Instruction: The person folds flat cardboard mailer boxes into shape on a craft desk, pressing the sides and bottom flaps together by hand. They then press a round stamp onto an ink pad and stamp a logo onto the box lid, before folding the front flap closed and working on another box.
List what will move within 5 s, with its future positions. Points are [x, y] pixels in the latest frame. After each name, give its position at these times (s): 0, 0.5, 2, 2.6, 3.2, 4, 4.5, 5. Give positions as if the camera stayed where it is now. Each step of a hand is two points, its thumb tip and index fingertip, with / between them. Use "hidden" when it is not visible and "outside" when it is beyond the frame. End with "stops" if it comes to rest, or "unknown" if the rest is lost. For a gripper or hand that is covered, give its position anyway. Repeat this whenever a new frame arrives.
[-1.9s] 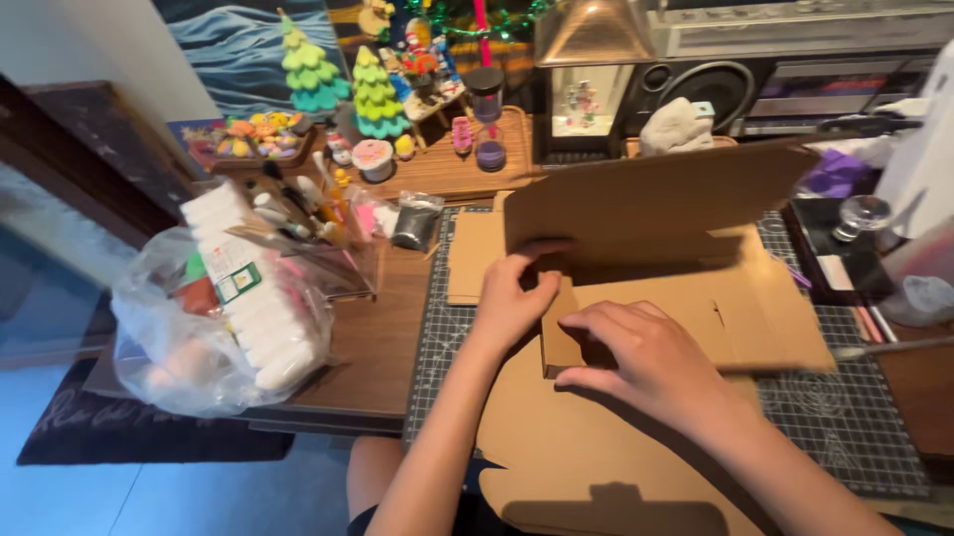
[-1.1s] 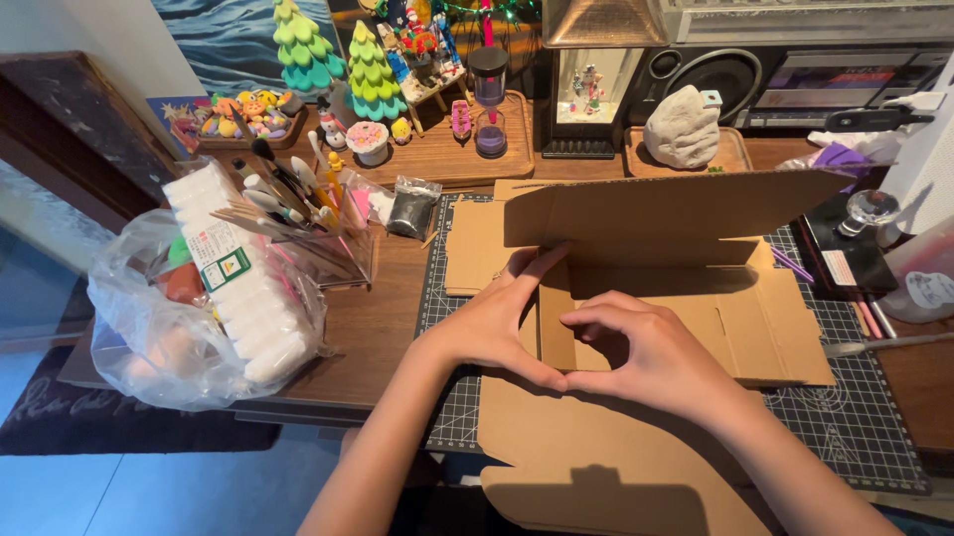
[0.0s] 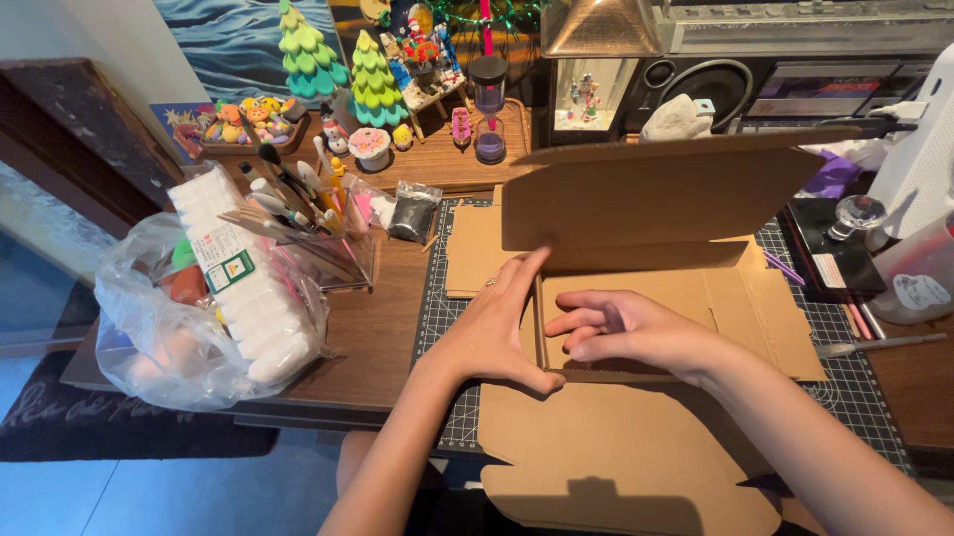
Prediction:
brown cardboard mailer box: [656, 268] [666, 260] [675, 259] [673, 252] [675, 247] [683, 257] [656, 261] [649, 257]
left hand: [556, 381]/[543, 243] [568, 372]/[550, 215] [591, 367]/[563, 293] [595, 355]/[572, 283] [595, 358]/[573, 284] [563, 312]/[576, 281] [585, 334]/[581, 333] [604, 328]/[603, 325]
right hand: [581, 347]/[561, 297] [581, 338]/[551, 310] [582, 310]/[571, 276] [569, 258]/[569, 287] [570, 258]/[567, 282] [563, 365]/[595, 348] [628, 380]/[647, 372] [636, 377]/[650, 374]

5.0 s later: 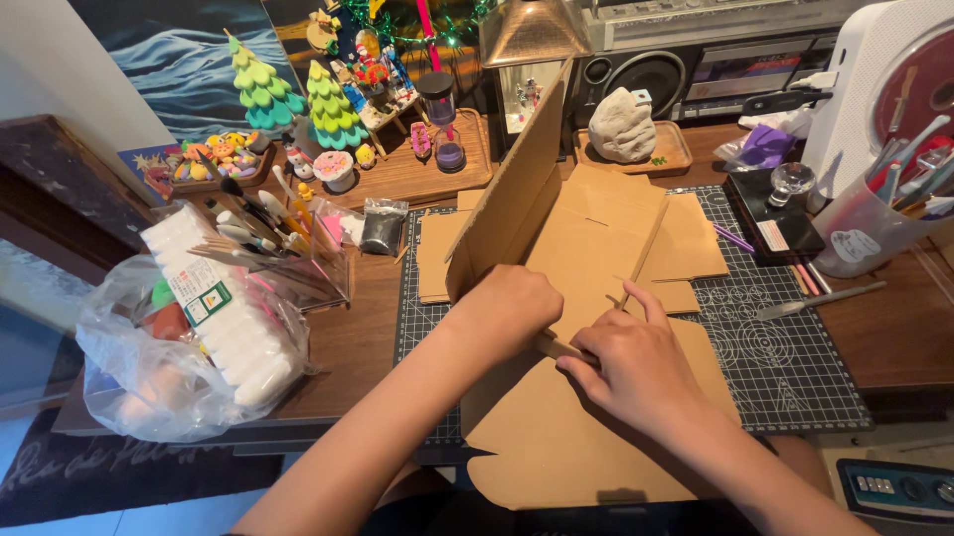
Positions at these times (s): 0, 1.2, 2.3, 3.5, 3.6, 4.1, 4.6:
brown cardboard mailer box: [563, 250] [561, 245] [551, 255] [576, 247] [573, 257] [569, 277] [575, 262]
left hand: [536, 322]/[534, 320] [529, 327]/[524, 331] [554, 356]/[556, 338] [488, 370]/[483, 337] [470, 366]/[462, 324] [463, 285]/[443, 262] [471, 264]/[449, 266]
right hand: [566, 364]/[578, 359] [555, 357]/[571, 346] [582, 367]/[609, 349] [721, 304]/[726, 275] [717, 311]/[716, 288] [642, 357]/[632, 345] [652, 349]/[643, 330]

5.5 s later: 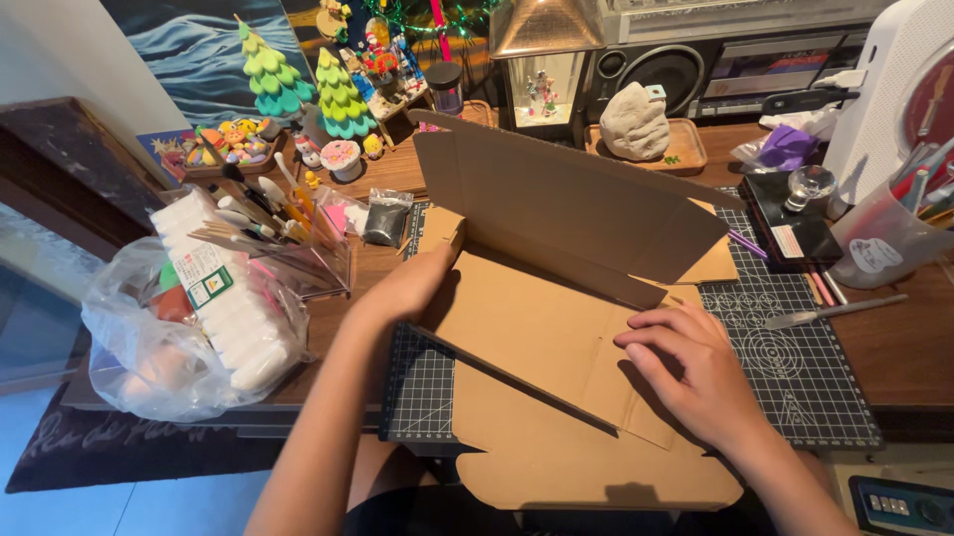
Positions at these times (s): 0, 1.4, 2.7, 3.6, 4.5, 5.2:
brown cardboard mailer box: [552, 283] [544, 289] [568, 264] [565, 265] [546, 259] [599, 228]
left hand: [449, 248]/[448, 269] [430, 291]/[431, 305] [515, 292]/[506, 254] [617, 404]/[604, 308] [603, 367]/[594, 298] [561, 317]/[557, 281]
right hand: [634, 352]/[626, 343] [625, 344]/[620, 336] [648, 314]/[642, 286] [692, 319]/[711, 277] [623, 277]/[634, 248] [646, 290]/[673, 264]

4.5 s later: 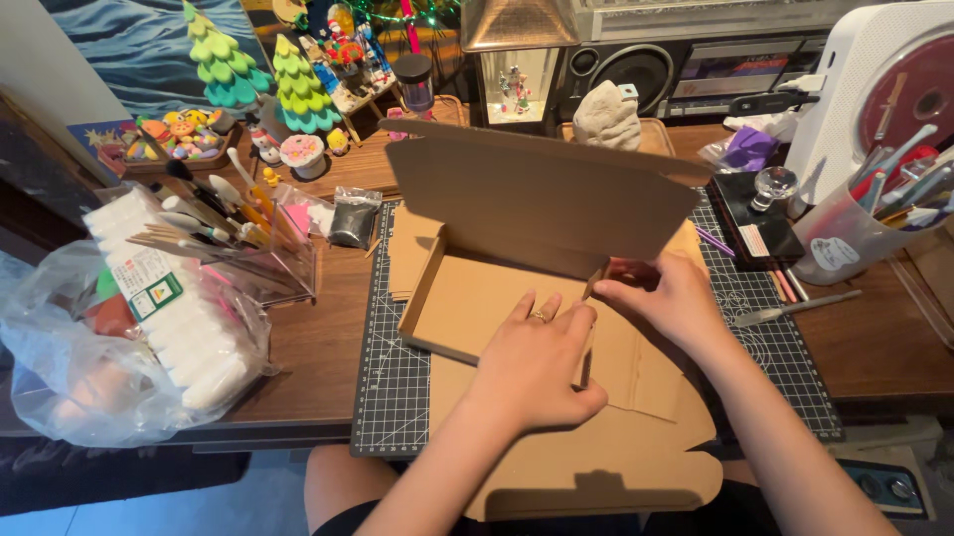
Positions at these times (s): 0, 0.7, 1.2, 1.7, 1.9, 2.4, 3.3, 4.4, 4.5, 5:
brown cardboard mailer box: [525, 271] [581, 240] [551, 227] [549, 226] [550, 224] [549, 228] [565, 225] [584, 212] [584, 209] [577, 203]
left hand: [586, 386]/[575, 314] [543, 336]/[539, 298] [515, 285]/[499, 247] [489, 309]/[498, 285] [466, 342]/[501, 289] [487, 364]/[507, 297] [480, 347]/[529, 282] [544, 289]/[531, 271] [543, 283]/[525, 269] [551, 273]/[528, 267]
right hand: [604, 290]/[614, 258] [628, 303]/[654, 276] [609, 295]/[612, 257] [593, 316]/[612, 271] [612, 306]/[615, 281] [607, 299]/[613, 282] [622, 284]/[632, 273] [651, 295]/[650, 290] [647, 295]/[648, 288] [633, 276]/[645, 271]

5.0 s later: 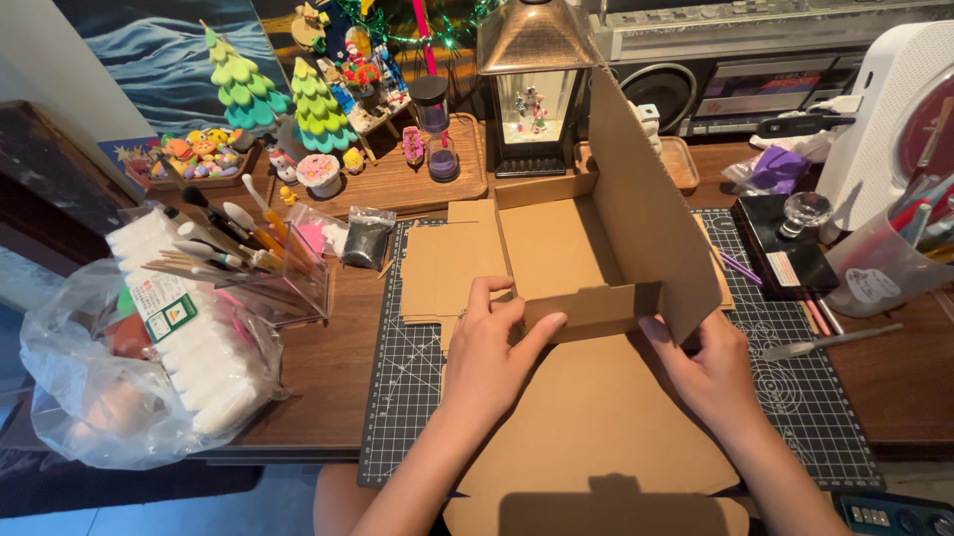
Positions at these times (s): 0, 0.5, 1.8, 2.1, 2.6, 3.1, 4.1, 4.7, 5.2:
brown cardboard mailer box: [589, 246] [580, 245] [526, 324] [550, 331] [512, 317] [517, 317] [505, 316] [546, 312] [556, 307]
left hand: [559, 322]/[536, 312] [560, 308]/[524, 267] [671, 421]/[625, 358] [576, 378]/[592, 324] [382, 242]/[390, 232] [361, 236]/[370, 231] [355, 302]/[338, 293] [437, 363]/[418, 280] [586, 234]/[579, 186]
right hand: [648, 322]/[661, 315] [634, 296]/[651, 297] [612, 307]/[617, 303] [595, 302]/[601, 279] [585, 280]/[588, 257] [588, 282]/[592, 264] [581, 282]/[587, 267] [581, 246]/[600, 210] [596, 245]/[611, 206]

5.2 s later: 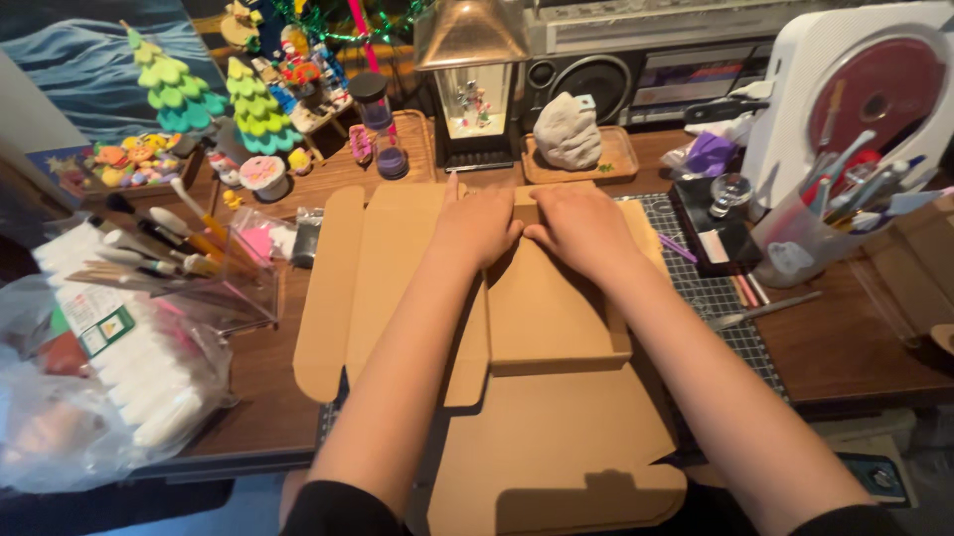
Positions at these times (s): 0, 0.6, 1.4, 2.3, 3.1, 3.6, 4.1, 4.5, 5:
brown cardboard mailer box: [495, 295] [485, 289] [475, 287] [481, 284] [477, 285] [481, 273] [464, 271] [428, 264] [423, 292]
left hand: [519, 224]/[511, 178] [504, 225]/[494, 209] [491, 216]/[494, 201] [504, 222]/[495, 207] [509, 229]/[504, 201] [502, 201]/[500, 189] [516, 233]/[518, 163] [332, 322]/[240, 275] [324, 330]/[292, 302]
right hand: [528, 233]/[539, 196] [532, 221]/[534, 199] [520, 223]/[524, 203] [545, 218]/[546, 204] [548, 210]/[548, 202] [541, 189]/[530, 188] [564, 213]/[575, 218] [562, 265]/[559, 258] [561, 284]/[558, 288]

